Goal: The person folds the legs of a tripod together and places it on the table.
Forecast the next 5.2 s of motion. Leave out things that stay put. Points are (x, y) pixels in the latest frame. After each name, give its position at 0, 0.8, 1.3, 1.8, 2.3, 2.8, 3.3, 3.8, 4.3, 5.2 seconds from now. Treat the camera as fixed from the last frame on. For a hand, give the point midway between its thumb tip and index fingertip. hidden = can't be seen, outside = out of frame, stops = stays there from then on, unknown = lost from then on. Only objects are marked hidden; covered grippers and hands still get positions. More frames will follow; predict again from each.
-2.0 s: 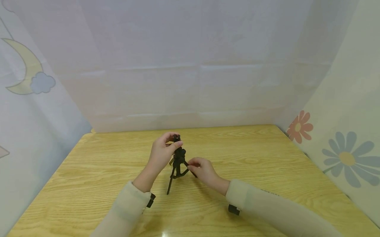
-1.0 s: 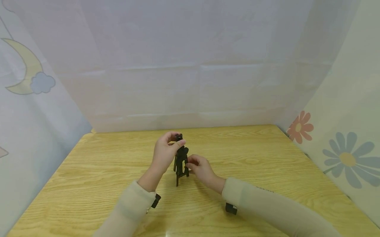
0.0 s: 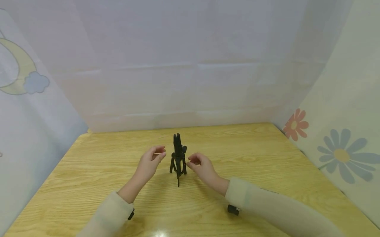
left hand: (169, 150) (175, 161) (178, 163) stops

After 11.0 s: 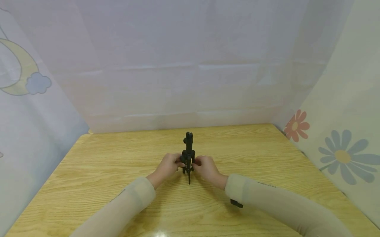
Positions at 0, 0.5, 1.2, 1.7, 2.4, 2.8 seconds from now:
right hand: (195, 165) (195, 165) (201, 166) (199, 171) stops

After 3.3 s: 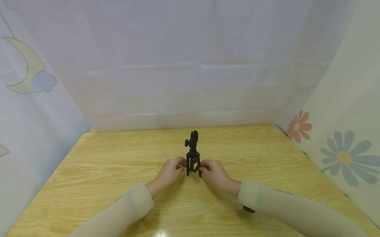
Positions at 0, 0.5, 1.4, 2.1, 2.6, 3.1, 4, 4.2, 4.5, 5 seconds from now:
left hand: (190, 166) (190, 161) (194, 161) (194, 160) (194, 161) (194, 162) (194, 160) (194, 160) (191, 157) (190, 143)
right hand: (203, 170) (204, 168) (202, 164) (200, 163) (200, 163) (199, 164) (197, 163) (198, 163) (195, 165) (193, 165)

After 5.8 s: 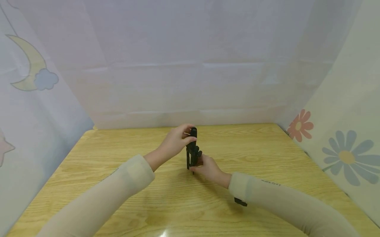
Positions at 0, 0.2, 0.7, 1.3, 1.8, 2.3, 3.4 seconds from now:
black mini tripod: (193, 149) (193, 150) (192, 150) (190, 154) (189, 157) (190, 160) (190, 167)
left hand: (200, 133) (199, 134) (191, 137) (180, 145) (175, 154) (175, 161) (176, 171)
right hand: (194, 162) (196, 164) (200, 165) (207, 164) (210, 163) (212, 161) (211, 167)

